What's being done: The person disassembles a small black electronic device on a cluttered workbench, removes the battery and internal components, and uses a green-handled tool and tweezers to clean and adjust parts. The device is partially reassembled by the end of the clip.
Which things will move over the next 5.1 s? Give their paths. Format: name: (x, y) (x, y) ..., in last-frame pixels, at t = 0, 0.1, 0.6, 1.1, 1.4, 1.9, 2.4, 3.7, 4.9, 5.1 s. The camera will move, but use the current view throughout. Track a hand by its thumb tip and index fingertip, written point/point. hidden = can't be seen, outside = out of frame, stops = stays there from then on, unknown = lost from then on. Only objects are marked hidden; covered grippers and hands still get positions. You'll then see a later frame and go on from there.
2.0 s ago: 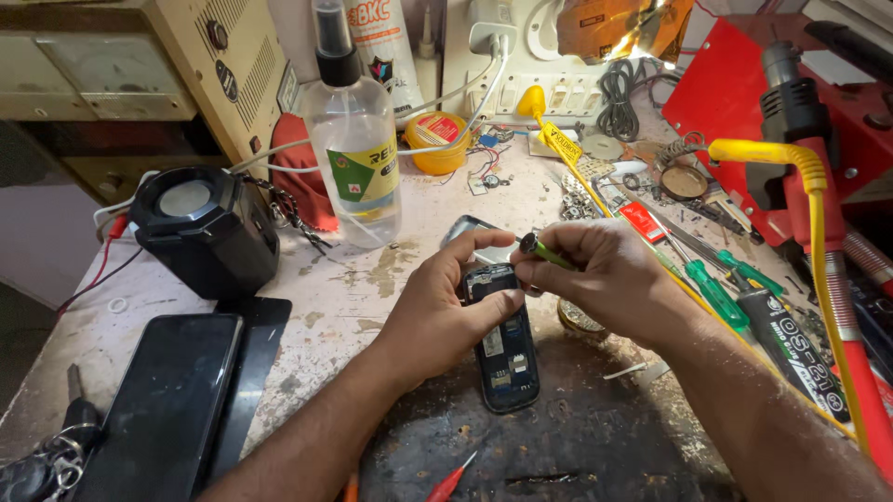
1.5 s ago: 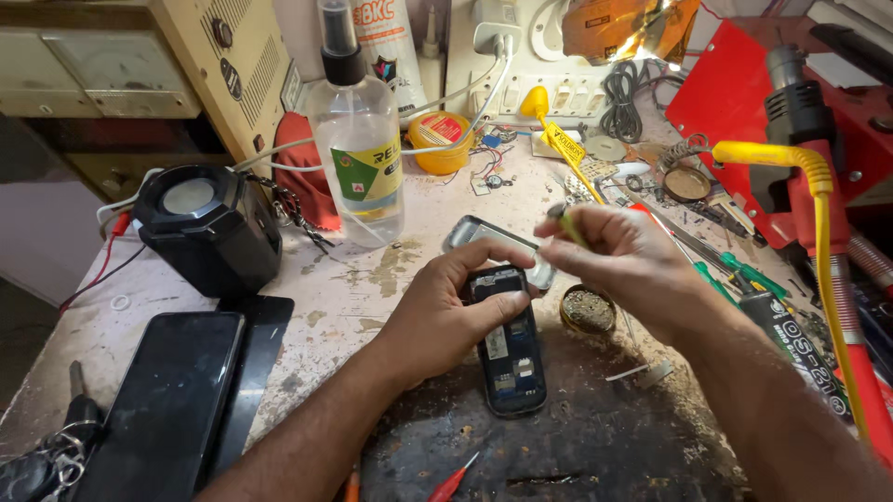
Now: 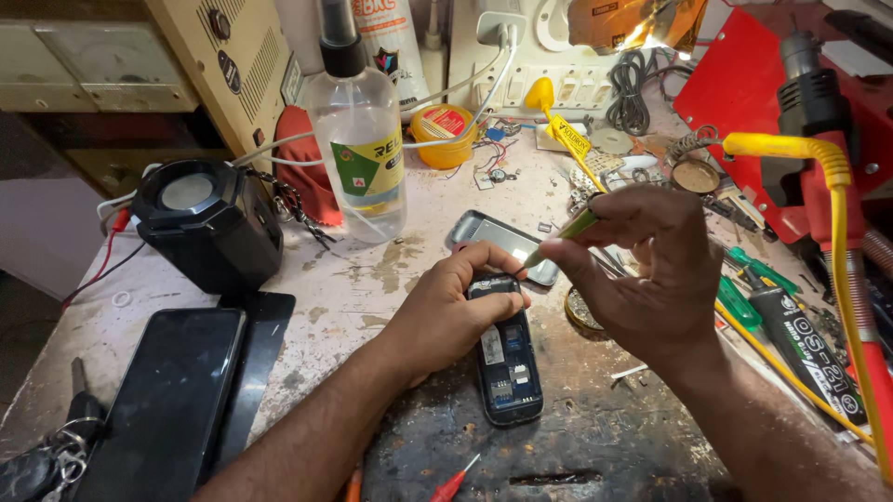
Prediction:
small black phone body: (505, 351) (506, 351) (505, 352) (507, 359) (508, 357) (509, 352) (508, 355) (461, 352) (447, 371) (448, 367)
green-handled screwdriver: (558, 238) (553, 237) (564, 238) (547, 248) (555, 235) (548, 242) (546, 243) (534, 235) (540, 210) (534, 199)
flat rectangular phone battery: (504, 243) (504, 243) (504, 243) (504, 243) (504, 243) (504, 243) (504, 243) (528, 250) (542, 255) (549, 257)
phone back cover: (502, 248) (502, 248) (502, 248) (502, 248) (502, 248) (502, 248) (502, 248) (513, 251) (531, 271) (531, 271)
left hand: (517, 300)/(522, 280) (518, 299)/(522, 279) (515, 298)/(524, 283) (519, 307)/(524, 290) (520, 304)/(521, 289) (517, 298)/(517, 284) (517, 303)/(521, 283) (480, 287)/(483, 251) (485, 310)/(484, 242) (482, 307)/(495, 250)
right hand: (553, 251)/(612, 201) (548, 251)/(599, 200) (545, 248)/(613, 194) (530, 268)/(585, 206) (532, 260)/(593, 196) (533, 264)/(585, 207) (523, 265)/(581, 209) (509, 284)/(492, 221) (517, 279)/(532, 228) (536, 219)/(524, 218)

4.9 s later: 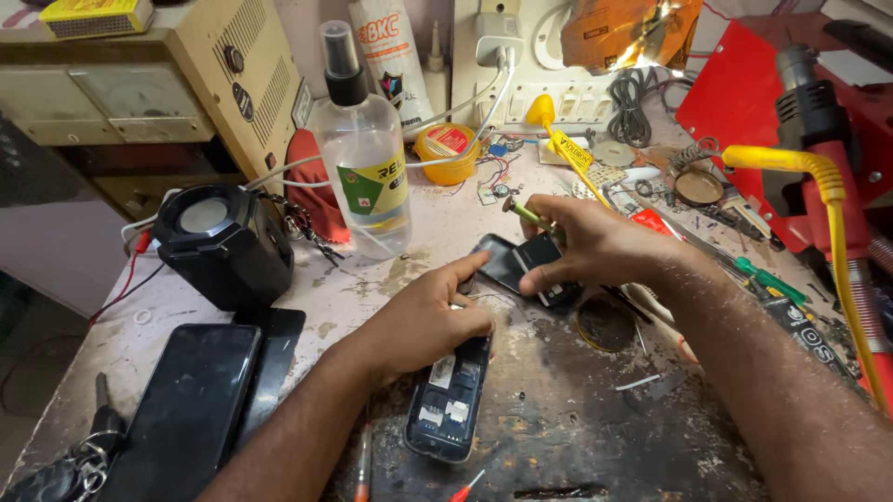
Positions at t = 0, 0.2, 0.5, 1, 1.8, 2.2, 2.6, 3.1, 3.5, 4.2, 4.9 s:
small black phone body: (452, 383) (454, 380) (468, 301) (458, 235) (460, 216) (462, 219) (466, 229) (466, 240) (495, 299) (480, 295) (496, 308)
green-handled screwdriver: (541, 223) (536, 213) (581, 167) (567, 187) (544, 219) (517, 235) (504, 256) (535, 171) (507, 208) (516, 226) (531, 229)
flat rectangular phone battery: (546, 268) (553, 269) (566, 218) hidden hidden hidden hidden hidden hidden hidden hidden
left hand: (488, 323)/(487, 256) (485, 319)/(498, 264) (444, 240)/(448, 220) (405, 204)/(392, 199) (415, 213)/(392, 204) (414, 225)/(397, 205) (431, 242)/(438, 204) (433, 252)/(444, 215) (489, 247)/(490, 228) (488, 263)/(483, 230) (497, 271)/(499, 244)
right hand: (520, 291)/(535, 241) (537, 233)/(526, 232) (563, 178)/(561, 190) (497, 269)/(504, 254) (531, 229)/(548, 222) (505, 259)/(504, 242) (491, 279)/(478, 253) (525, 180)/(523, 208) (493, 227)/(492, 225) (499, 245)/(496, 232) (520, 257)/(513, 239)

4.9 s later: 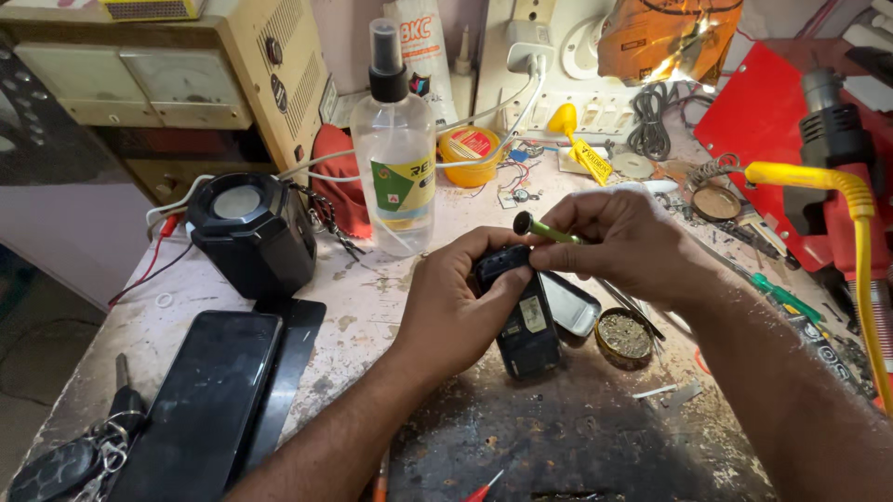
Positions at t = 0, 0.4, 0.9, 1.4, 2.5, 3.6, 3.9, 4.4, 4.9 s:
small black phone body: (519, 312) (517, 334) (524, 351) (524, 357) (531, 365) stops
green-handled screwdriver: (557, 236) (610, 154) (607, 218) (593, 227) (561, 266) (570, 247) (567, 243) (566, 247) (558, 249)
left hand: (524, 275)/(526, 248) (513, 281)/(525, 259) (532, 288)/(543, 274) (531, 292)/(543, 276) (533, 313)/(543, 298) (544, 312)/(548, 293) (543, 312)/(547, 292) (539, 316)/(542, 279) (535, 314)/(522, 279)
right hand: (545, 263)/(538, 244) (604, 164)/(599, 143) (589, 238)/(674, 177) (578, 252)/(651, 191) (572, 251)/(598, 225) (563, 260)/(603, 213) (554, 269)/(591, 211) (548, 271)/(593, 210) (538, 275)/(580, 211)

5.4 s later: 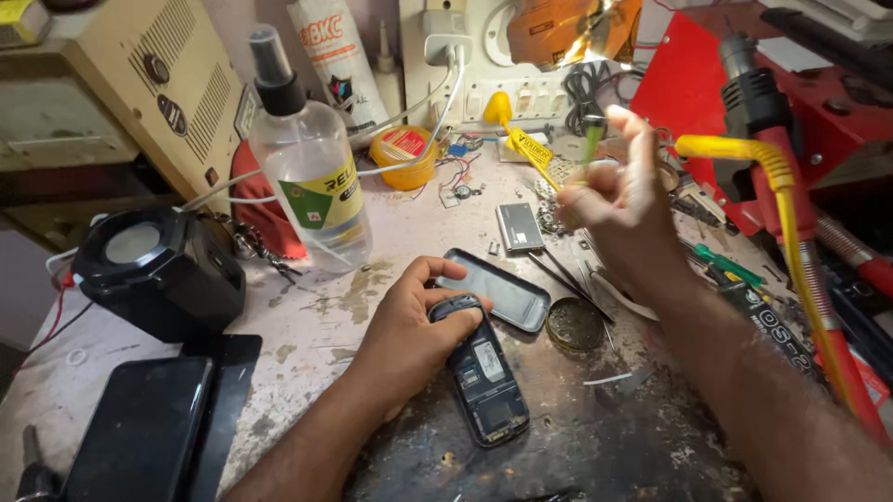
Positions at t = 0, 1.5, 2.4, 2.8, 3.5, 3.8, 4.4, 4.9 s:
small black phone body: (480, 371) (477, 370) (478, 374) (476, 375) (469, 379) (471, 379) (467, 375) (453, 361)
green-handled screwdriver: (587, 159) (570, 212) (572, 213) (567, 216) (562, 216) (550, 217) (576, 184) (558, 190)
right hand: (563, 191)/(590, 126) (558, 227)/(557, 215) (560, 218)/(562, 211) (555, 223)/(554, 214) (546, 224)/(550, 211) (550, 221)/(558, 218) (569, 187)/(579, 192) (546, 193)/(535, 213)

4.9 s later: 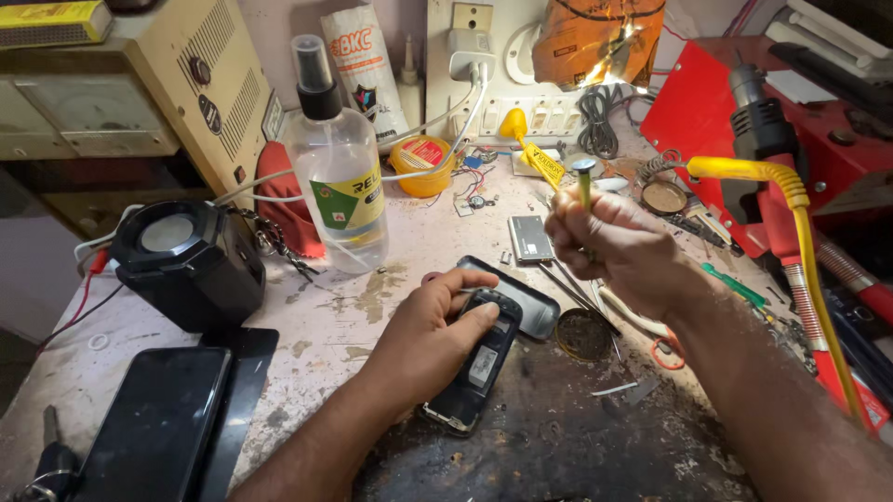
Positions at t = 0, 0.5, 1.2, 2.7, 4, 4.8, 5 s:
small black phone body: (473, 363) (471, 358) (472, 359) (465, 383) stops
green-handled screwdriver: (586, 202) (522, 258) (513, 272) (529, 237) (511, 261) (516, 262) (518, 273)
left hand: (495, 311)/(501, 288) (495, 308)/(494, 291) (494, 313)/(496, 290) (496, 330)/(493, 313) (496, 333)/(499, 313) (494, 331)/(492, 312) (493, 335)/(491, 314)
right hand: (575, 204)/(562, 223) (498, 275)/(498, 281) (497, 287)/(494, 277) (529, 249)/(567, 177) (508, 284)/(530, 224) (510, 281)/(544, 222) (518, 272)/(551, 233)

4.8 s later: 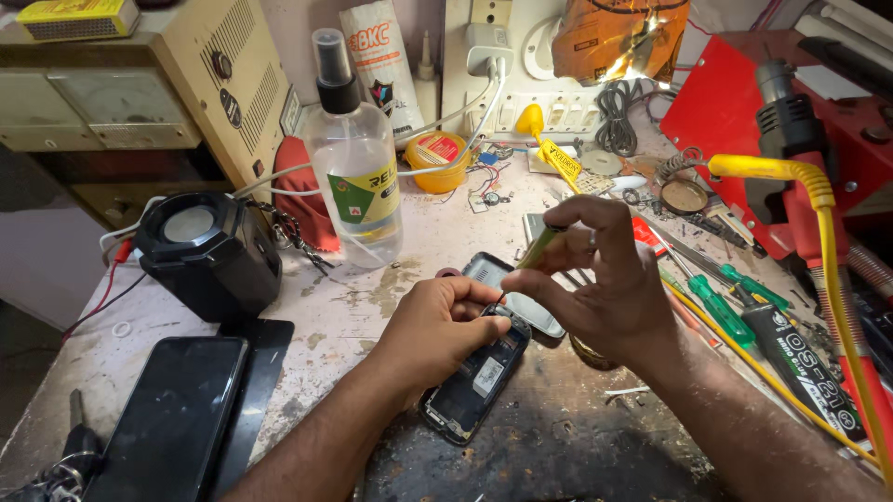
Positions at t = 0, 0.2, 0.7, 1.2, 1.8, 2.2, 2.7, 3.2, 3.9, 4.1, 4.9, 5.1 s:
green-handled screwdriver: (530, 257) (532, 268) (519, 268) (511, 263) (522, 259) (510, 258) (523, 255) (536, 277) (521, 293) (516, 291) (510, 294) (533, 299)
left hand: (506, 326)/(505, 307) (504, 330)/(503, 309) (504, 326)/(500, 309) (504, 329)/(504, 304) (504, 324)/(493, 303) (505, 319)/(495, 298) (506, 321)/(500, 304) (508, 324)/(503, 306) (513, 330)/(486, 288) (513, 332)/(489, 291) stops
right hand: (523, 276)/(560, 217) (533, 266)/(567, 228) (512, 270)/(546, 231) (492, 294)/(533, 224) (507, 280)/(543, 223) (514, 276)/(535, 216) (525, 269)/(555, 203) (504, 300)/(503, 302) (511, 308)/(514, 297) (508, 308)/(511, 289) (507, 312)/(517, 298) (519, 325)/(512, 304)

